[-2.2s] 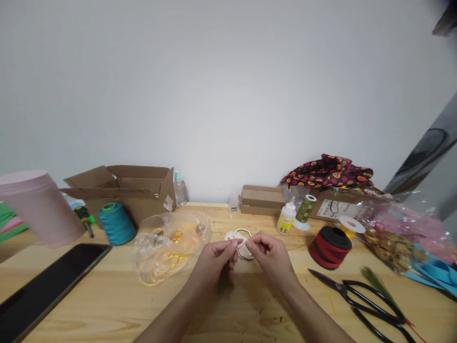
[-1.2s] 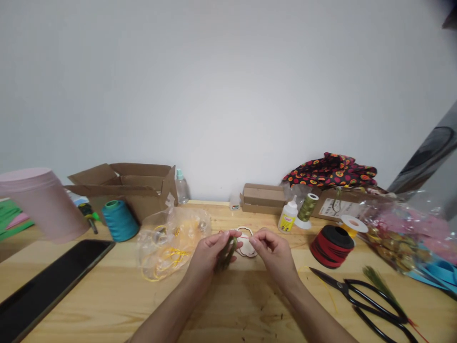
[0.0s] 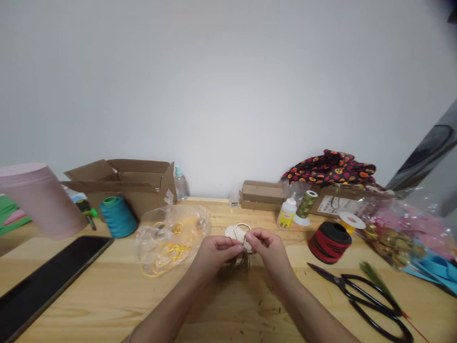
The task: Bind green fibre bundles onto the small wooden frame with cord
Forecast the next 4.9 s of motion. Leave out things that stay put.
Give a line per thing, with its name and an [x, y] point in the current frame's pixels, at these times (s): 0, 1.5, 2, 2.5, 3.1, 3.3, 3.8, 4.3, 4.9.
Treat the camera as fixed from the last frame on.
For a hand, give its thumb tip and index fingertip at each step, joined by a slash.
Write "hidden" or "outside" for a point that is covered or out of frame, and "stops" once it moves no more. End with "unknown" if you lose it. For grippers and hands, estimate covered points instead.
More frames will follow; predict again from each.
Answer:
green fibre bundle: [236, 262] [229, 266] [228, 264] [235, 253] [229, 254] [235, 262] [246, 268] stops
left hand: [245, 247]/[245, 250] [241, 244]/[238, 246] [240, 241]/[237, 244] [242, 239]/[246, 244] [232, 230]/[236, 236] [234, 232]/[242, 237] [248, 253]/[240, 230] [253, 261]/[245, 232] [253, 260]/[248, 232]
right hand: [246, 235]/[247, 240] [241, 245]/[235, 248] [237, 246]/[235, 243] [248, 233]/[243, 242] [241, 243]/[237, 243] [243, 240]/[240, 244] [240, 245]/[243, 252] [244, 237]/[245, 245] [250, 233]/[249, 245]

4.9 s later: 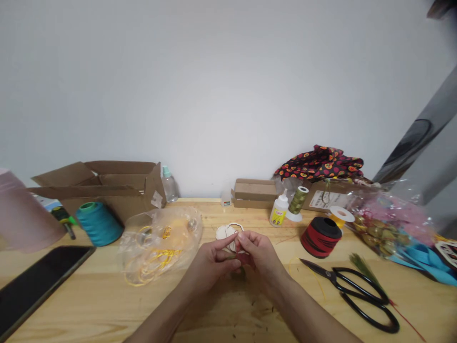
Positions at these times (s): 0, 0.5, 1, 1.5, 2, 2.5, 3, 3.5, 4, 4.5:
green fibre bundle: [239, 272] [233, 270] [221, 262] [221, 258] [215, 262] [230, 258] [229, 263] [231, 259] [231, 260] [227, 258]
short red cord: [236, 244] [234, 240] [227, 242] [229, 241] [224, 243] [227, 242] [230, 248] [232, 246] stops
left hand: [244, 262]/[240, 232] [240, 252]/[243, 245] [227, 237]/[231, 243] [225, 236]/[229, 240] [223, 239]/[226, 241] [229, 244]/[235, 248] [230, 250]/[234, 258] [230, 247]/[233, 250] [226, 248]/[234, 248] [224, 244]/[227, 248]
right hand: [240, 233]/[240, 247] [235, 237]/[237, 242] [231, 247]/[227, 252] [235, 241]/[232, 248] [229, 258]/[227, 269] [234, 246]/[232, 249] [234, 245]/[231, 252] [233, 242]/[230, 249] [234, 245]/[231, 253] [237, 235]/[231, 234]

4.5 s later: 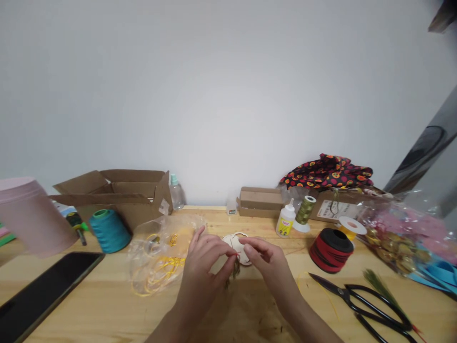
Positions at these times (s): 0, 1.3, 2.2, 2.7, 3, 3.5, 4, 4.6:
green fibre bundle: [234, 270] [237, 273] [233, 274] [229, 258] [224, 260] [223, 262] [241, 276] [239, 264]
short red cord: [238, 255] [239, 253] [239, 257] [233, 249] [231, 250] [229, 252] [238, 258] [233, 258]
left hand: [231, 255]/[233, 259] [236, 256]/[238, 256] [234, 256]/[242, 263] [224, 239]/[228, 239] [220, 235]/[222, 246] [215, 238]/[209, 230] [226, 253]/[221, 235] [215, 236]/[214, 231]
right hand: [244, 246]/[237, 244] [243, 252]/[244, 262] [239, 254]/[241, 267] [240, 251]/[244, 262] [238, 252]/[244, 263] [239, 256]/[245, 266] [252, 248]/[256, 259] [248, 250]/[248, 260]

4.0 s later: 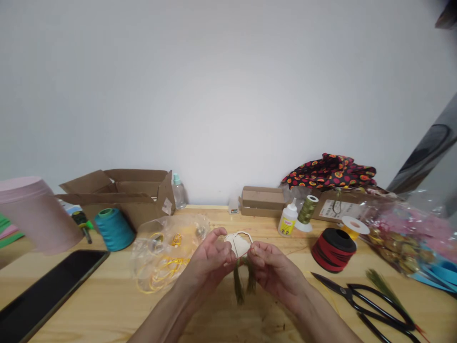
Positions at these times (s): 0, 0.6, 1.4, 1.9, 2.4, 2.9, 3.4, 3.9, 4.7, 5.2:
green fibre bundle: [244, 274] [242, 263] [239, 276] [242, 280] [238, 278] [236, 285] [235, 282] hidden hidden [221, 296]
left hand: [229, 252]/[224, 234] [218, 235]/[217, 230] [245, 256]/[254, 259] [245, 258]/[253, 266] [244, 257]/[249, 267] [253, 258]/[249, 276] [248, 256]/[248, 275] [246, 270]/[245, 268] [241, 255]/[240, 274] [238, 270]/[231, 292]
right hand: [255, 247]/[259, 258] [251, 250]/[251, 259] [250, 257]/[247, 259] [245, 246]/[247, 251] [247, 251]/[244, 256] [247, 249]/[246, 258] [249, 248]/[247, 261] [248, 248]/[243, 253] [242, 243]/[241, 253] [258, 244]/[257, 255]

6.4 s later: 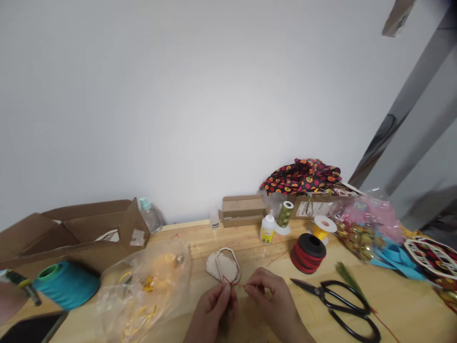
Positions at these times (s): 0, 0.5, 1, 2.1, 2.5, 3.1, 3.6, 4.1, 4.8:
green fibre bundle: [226, 319] [223, 316] [220, 320] [224, 327] [224, 323] [221, 326] [220, 325] [217, 324] [217, 325]
short red cord: [234, 284] [224, 284] [222, 285] [228, 282] [227, 281] stops
left hand: [234, 285]/[238, 302] [227, 283]/[235, 289] [225, 285]/[233, 295] [233, 289]/[236, 306] [231, 287]/[237, 304] [231, 288]/[241, 303] [230, 285]/[235, 299] [227, 282]/[231, 294] [228, 284]/[231, 298]
right hand: [248, 286]/[248, 298] [236, 298]/[230, 303] [233, 299]/[227, 304] [244, 278]/[244, 288] [236, 288]/[233, 295] [236, 292]/[232, 298] [241, 281]/[240, 292] [238, 288]/[233, 293] [242, 281]/[240, 288]

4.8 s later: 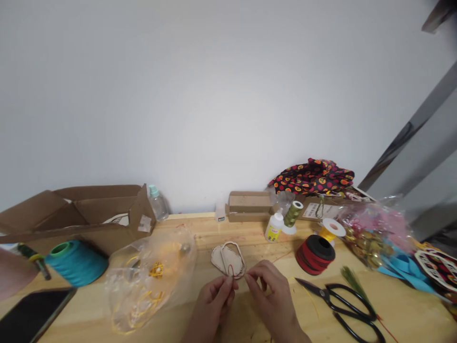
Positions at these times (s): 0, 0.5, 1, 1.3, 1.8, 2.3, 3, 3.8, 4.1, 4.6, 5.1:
green fibre bundle: [224, 315] [226, 316] [226, 316] [226, 316] [226, 314] [229, 309] [231, 309] [228, 311] [233, 318] stops
short red cord: [232, 272] [234, 272] [235, 273] [234, 273] [234, 272] [234, 275] [233, 275] [235, 275] [241, 284] [240, 279] [241, 286]
left hand: [237, 277]/[237, 291] [239, 277]/[241, 291] [239, 278]/[240, 294] [238, 277]/[240, 292] [238, 278]/[239, 293] [238, 280]/[237, 303] [238, 280]/[240, 305] [239, 281]/[242, 303] [245, 287]/[247, 311] [244, 288]/[245, 308] [244, 291]/[242, 313]
right hand: [250, 275]/[247, 282] [249, 273]/[246, 282] [251, 271]/[248, 280] [249, 272]/[247, 282] [251, 271]/[249, 279] [243, 287]/[239, 286] [243, 283]/[237, 285] [247, 277]/[241, 277] [243, 287]/[242, 288] [245, 283]/[244, 291] [249, 293]/[238, 275]

